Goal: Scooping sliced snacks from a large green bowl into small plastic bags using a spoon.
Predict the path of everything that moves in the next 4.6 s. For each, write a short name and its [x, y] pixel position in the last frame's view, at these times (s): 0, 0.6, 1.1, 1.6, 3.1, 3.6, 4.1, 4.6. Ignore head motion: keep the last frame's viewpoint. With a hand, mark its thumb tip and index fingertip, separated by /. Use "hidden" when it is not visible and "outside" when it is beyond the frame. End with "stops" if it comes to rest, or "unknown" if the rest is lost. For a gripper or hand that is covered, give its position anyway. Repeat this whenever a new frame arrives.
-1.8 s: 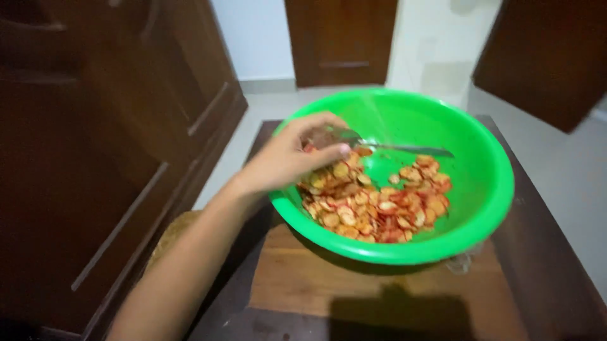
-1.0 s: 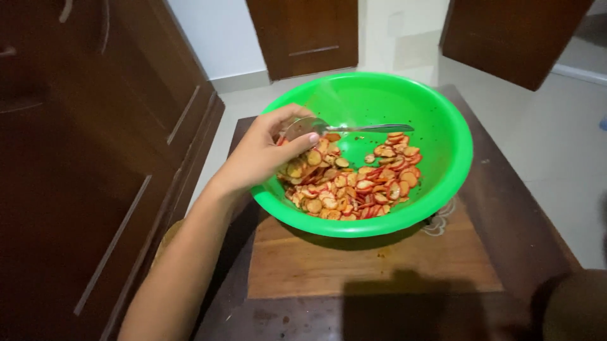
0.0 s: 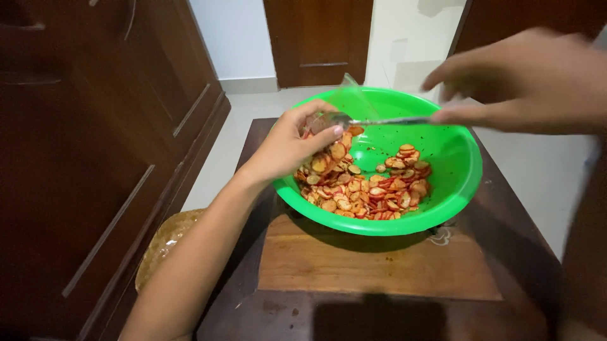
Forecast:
metal spoon: [372, 121] [368, 110] [419, 112] [461, 113] [446, 104] [450, 92] [412, 81] [407, 61]
small clear plastic bag of snacks: [332, 137] [331, 128] [321, 107] [327, 119] [328, 125] [330, 129] [336, 142] [335, 130]
left hand: [341, 130]/[339, 124] [340, 122]/[340, 116] [340, 137]/[334, 113] [343, 143]/[336, 115] [343, 145]/[337, 124] [344, 149]/[338, 127] [348, 165]/[349, 136] [349, 152]/[346, 123]
right hand: [422, 128]/[415, 102] [406, 119]/[398, 113] unknown

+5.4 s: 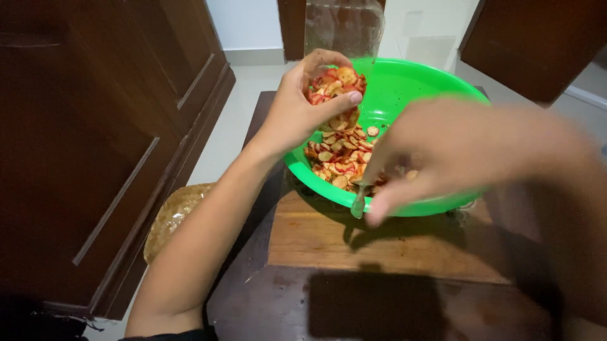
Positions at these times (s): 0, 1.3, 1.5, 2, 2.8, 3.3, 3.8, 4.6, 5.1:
small clear plastic bag of snacks: [337, 81] [369, 44] [371, 51] [359, 67] [368, 107] [365, 119] [362, 118] [365, 120] [366, 122]
left hand: [359, 95]/[349, 72] [350, 73]/[350, 88] [359, 86]/[336, 109] [368, 84]/[354, 55] [377, 104]/[371, 102] [372, 110]/[357, 132] [368, 112]/[365, 127] [366, 115]/[362, 130] [375, 111]/[359, 137]
right hand: [369, 212]/[392, 196] [403, 63]/[392, 77] [405, 61]/[397, 81] [386, 84]/[388, 93] [385, 80]/[393, 119] [380, 89]/[401, 128] [383, 90]/[395, 128] [374, 101]/[365, 103] [375, 97]/[363, 102]

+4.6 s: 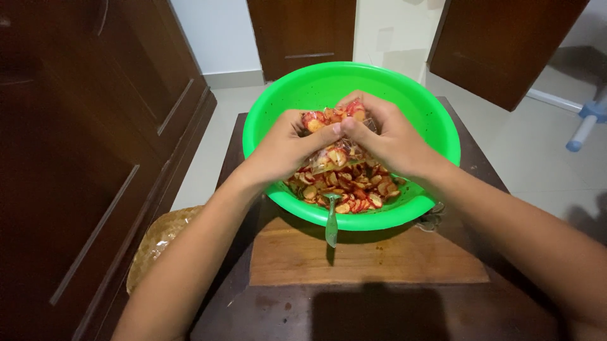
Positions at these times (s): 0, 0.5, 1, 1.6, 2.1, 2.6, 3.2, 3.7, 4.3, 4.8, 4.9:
small clear plastic bag of snacks: [336, 137] [337, 140] [337, 140] [339, 139] [339, 143] [338, 141] [337, 139] [334, 138] [325, 117] [348, 113] [349, 113]
left hand: [337, 132]/[335, 146] [344, 129]/[331, 154] [340, 128]/[329, 155] [342, 124]/[339, 143] [345, 133]/[344, 157] [344, 131]/[346, 153] [341, 127]/[338, 147] [345, 117]/[341, 151] [332, 111]/[312, 131] [347, 124]/[344, 125] [341, 117]/[347, 113]
right hand: [342, 119]/[334, 121] [342, 116]/[332, 120] [345, 115]/[332, 120] [342, 111]/[357, 142] [334, 120]/[360, 162] [341, 120]/[360, 161] [351, 119]/[365, 159] [350, 117]/[370, 158] [381, 80]/[361, 112] [350, 111]/[337, 111] [347, 110]/[338, 108]

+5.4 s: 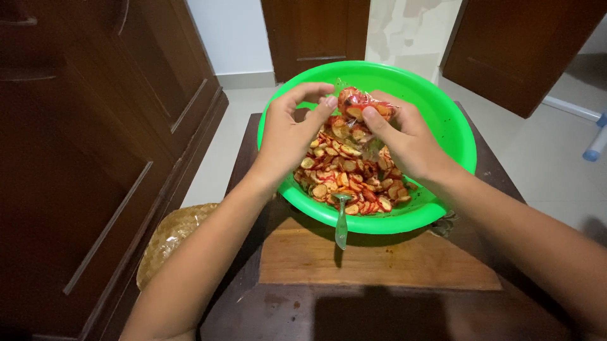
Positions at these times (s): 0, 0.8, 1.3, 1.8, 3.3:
left hand: [333, 102]/[333, 92] [336, 102]/[334, 121] [338, 105]/[331, 137] [338, 110]/[333, 144] [347, 111]/[330, 142]
right hand: [364, 106]/[349, 116] [374, 94]/[372, 110] [373, 95]/[375, 108] [381, 88]/[382, 126] [394, 87]/[392, 130]

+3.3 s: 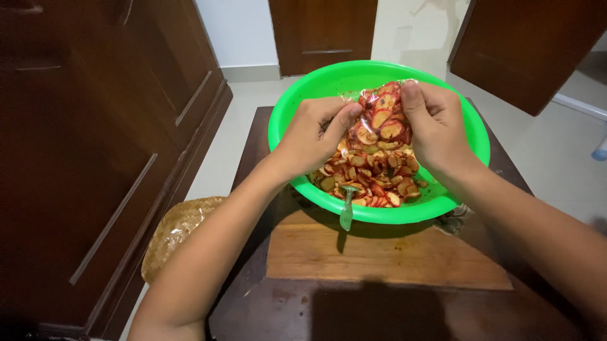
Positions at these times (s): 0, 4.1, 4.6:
small clear plastic bag of snacks: [377, 117] [175, 270] hidden
empty clear plastic bag: hidden [119, 125] [404, 74]
left hand: [358, 103]/[339, 135] [127, 173]/[106, 137] [349, 124]/[360, 86]

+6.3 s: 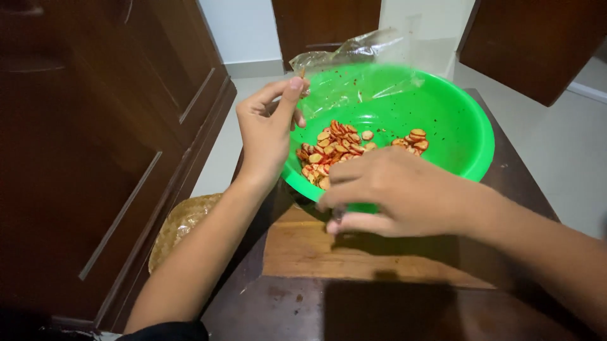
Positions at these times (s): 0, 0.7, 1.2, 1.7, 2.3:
metal spoon: [339, 210] [382, 155] [377, 161] [374, 170] [380, 164]
empty clear plastic bag: [356, 74] [351, 86] [355, 94] [361, 97] [365, 55]
left hand: [298, 80]/[309, 86] [297, 84]/[307, 98] [306, 92]/[314, 96] [315, 89]/[319, 93] [317, 52]/[315, 58]
right hand: [333, 232]/[325, 210] [391, 128]/[409, 125] [389, 132]/[391, 128] [384, 155]/[397, 149] [387, 151]/[418, 152]

